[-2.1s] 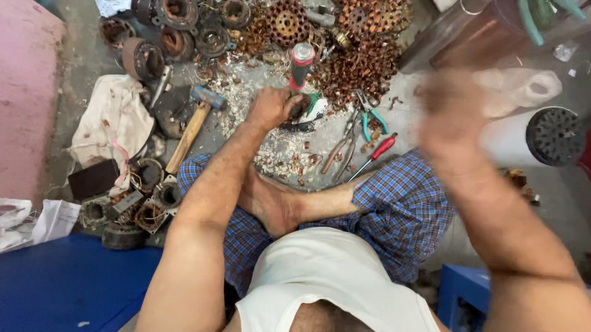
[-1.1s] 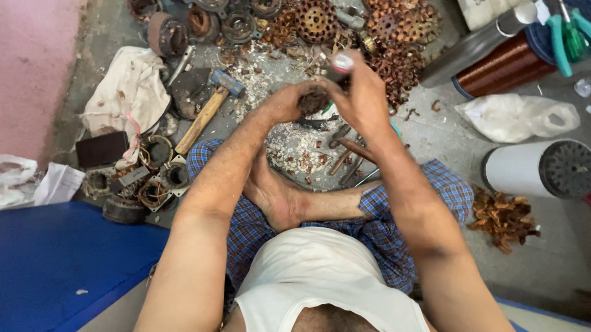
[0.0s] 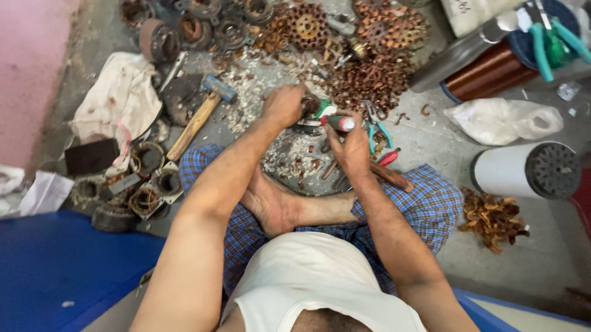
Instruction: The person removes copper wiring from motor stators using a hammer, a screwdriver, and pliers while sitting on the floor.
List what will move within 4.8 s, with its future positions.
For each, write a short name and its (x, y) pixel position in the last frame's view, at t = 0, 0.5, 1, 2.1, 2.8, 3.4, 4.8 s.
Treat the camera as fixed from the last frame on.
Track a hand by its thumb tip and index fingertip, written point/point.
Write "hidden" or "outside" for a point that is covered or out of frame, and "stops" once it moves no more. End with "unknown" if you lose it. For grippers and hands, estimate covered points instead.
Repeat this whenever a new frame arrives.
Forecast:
small hammer with brown wooden handle: (379, 171) (379, 171) (379, 171) (379, 171) (356, 159) (433, 65) (360, 162)
large screwdriver with red and dark green handle: (332, 122) (334, 115) (343, 88) (333, 83) (315, 62) (322, 65) (313, 64)
left hand: (299, 107)/(305, 94) (300, 109)/(307, 93) (308, 103)/(310, 92) (308, 108)/(308, 93) (320, 92)/(312, 87) (322, 94)/(308, 93) (313, 91)/(304, 85)
right hand: (326, 126)/(340, 112) (329, 121)/(344, 108) (339, 92)/(358, 74) (328, 86)/(346, 66) (355, 148)/(358, 129) (429, 130)/(434, 100) (366, 173)/(362, 153)

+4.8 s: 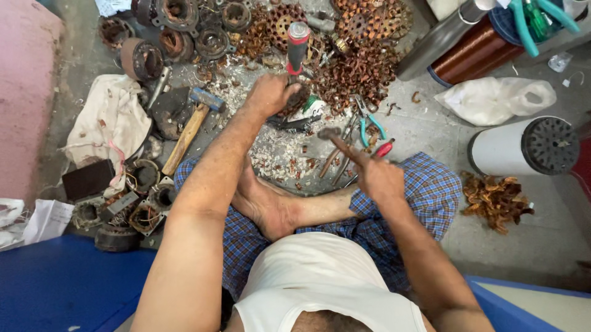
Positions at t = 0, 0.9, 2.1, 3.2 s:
small hammer with brown wooden handle: (353, 154) (385, 166) stops
large screwdriver with red and dark green handle: (295, 61) (334, 118) (331, 114) (326, 84)
left hand: (299, 88)/(289, 83) (282, 99)/(297, 79) (287, 105)/(290, 89) (287, 104)/(293, 90)
right hand: (359, 165)/(353, 145) (333, 130)/(350, 118) (328, 114)/(344, 102) (322, 85)/(342, 66)

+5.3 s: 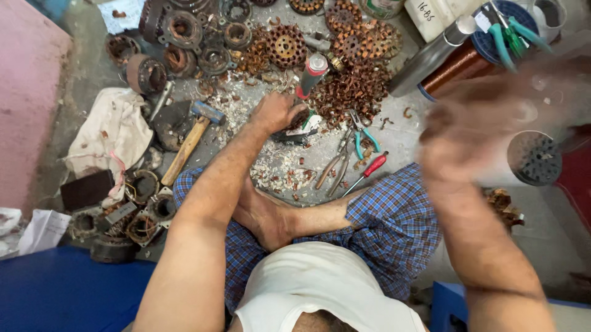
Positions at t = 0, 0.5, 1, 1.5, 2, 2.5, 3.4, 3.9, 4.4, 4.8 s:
small hammer with brown wooden handle: (503, 92) (366, 84) (344, 163) (375, 175) stops
large screwdriver with red and dark green handle: (308, 81) (298, 88) (294, 86) (308, 107) (329, 139) (322, 133) (321, 134) (325, 133) (325, 104) (320, 101)
left hand: (303, 110)/(297, 100) (300, 107)/(291, 102) (292, 111)/(290, 103) (285, 115)/(295, 102) (280, 113)/(298, 101) (294, 127)/(290, 107) (291, 120)/(288, 104) (287, 119)/(286, 106) (289, 115)/(290, 106) (291, 115)/(291, 104)
right hand: (542, 105)/(530, 72) (372, 120)/(377, 78) (350, 174)/(343, 156) (292, 112)/(302, 93) (324, 149)/(333, 133) (315, 138)/(326, 125) (316, 141)/(328, 128) (321, 134)/(331, 121) (320, 106)/(336, 89) (315, 108)/(329, 89)

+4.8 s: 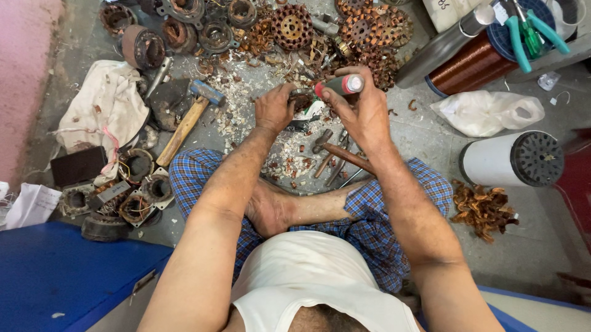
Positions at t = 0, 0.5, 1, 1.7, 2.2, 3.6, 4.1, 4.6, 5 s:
small hammer with brown wooden handle: (349, 157) (349, 157) (349, 158) (387, 60) (542, 85) (373, 149) stops
large screwdriver with red and dark green handle: (330, 88) (306, 63) (301, 67) (303, 70) (308, 73) (326, 132) (330, 126) (331, 125) (332, 120)
left hand: (294, 100)/(295, 89) (306, 95)/(293, 93) (305, 95)/(292, 94) (305, 94)/(292, 88) (305, 93)/(297, 89) (285, 94)/(303, 84) (304, 101)/(304, 79) (291, 97)/(297, 80) (289, 103)/(289, 86)
right hand: (324, 94)/(340, 74) (296, 70)/(313, 42) (352, 168)/(355, 157) (403, 112)/(402, 67) (414, 115)/(431, 64) (318, 141)/(328, 130) (322, 130)/(335, 120) (323, 127)/(337, 116) (325, 121)/(337, 112)

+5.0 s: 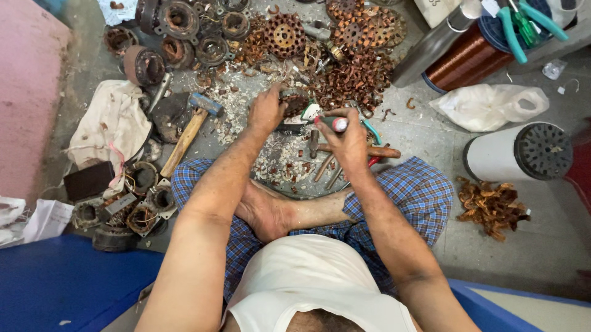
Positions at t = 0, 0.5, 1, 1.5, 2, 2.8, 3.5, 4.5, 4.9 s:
small hammer with brown wooden handle: (369, 150) (369, 150) (369, 150) (369, 150) (369, 150) (354, 135) (529, 81) (344, 155) (365, 161)
large screwdriver with red and dark green handle: (326, 122) (329, 89) (323, 84) (317, 76) (299, 61) (293, 65) (299, 71) (271, 51) (284, 69)
left hand: (286, 106)/(284, 89) (286, 105)/(287, 92) (288, 105)/(287, 93) (286, 105)/(289, 90) (302, 92)/(287, 88) (299, 94)/(287, 86) (300, 96)/(291, 91) (291, 86)/(278, 89) (298, 93)/(292, 89)
right hand: (319, 123)/(331, 113) (323, 89)/(344, 69) (312, 82)/(332, 62) (304, 76)/(324, 57) (282, 66)/(299, 38) (355, 142)/(355, 131) (408, 89)/(409, 44) (348, 166)/(345, 151) (308, 123)/(325, 83)

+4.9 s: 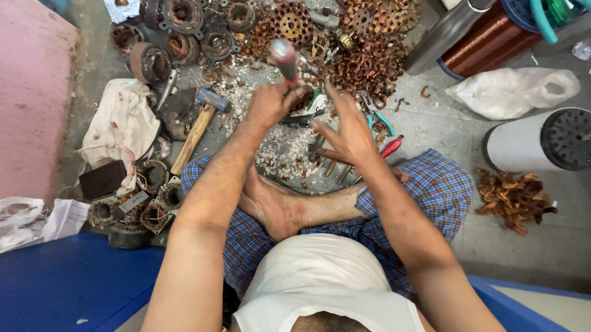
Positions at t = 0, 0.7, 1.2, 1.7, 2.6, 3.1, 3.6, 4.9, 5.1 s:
large screwdriver with red and dark green handle: (288, 68) (334, 157) (322, 149) (295, 151) stops
round motor stator with copper windings: (299, 100) (296, 98) (302, 97) (283, 95) (270, 102) (278, 105) (274, 107) (295, 119) (300, 124)
teal-handled pliers: (374, 114) (374, 114) (374, 114) (378, 112) (330, 148) (312, 156) (316, 164) stops
left hand: (303, 93)/(296, 89) (288, 94)/(296, 80) (299, 111)/(295, 83) (269, 105)/(264, 99) (251, 108)/(265, 97) (258, 109)/(259, 103) (256, 111)/(264, 100) (284, 117)/(288, 111) (293, 121)/(295, 114)
right hand: (313, 125)/(330, 83) (317, 159)/(323, 146) (342, 167)/(321, 148) (378, 130)/(387, 121) (335, 153)/(326, 157) (324, 153)/(313, 164) (325, 169)/(312, 169) (313, 170)/(320, 168) (312, 167)/(325, 171)

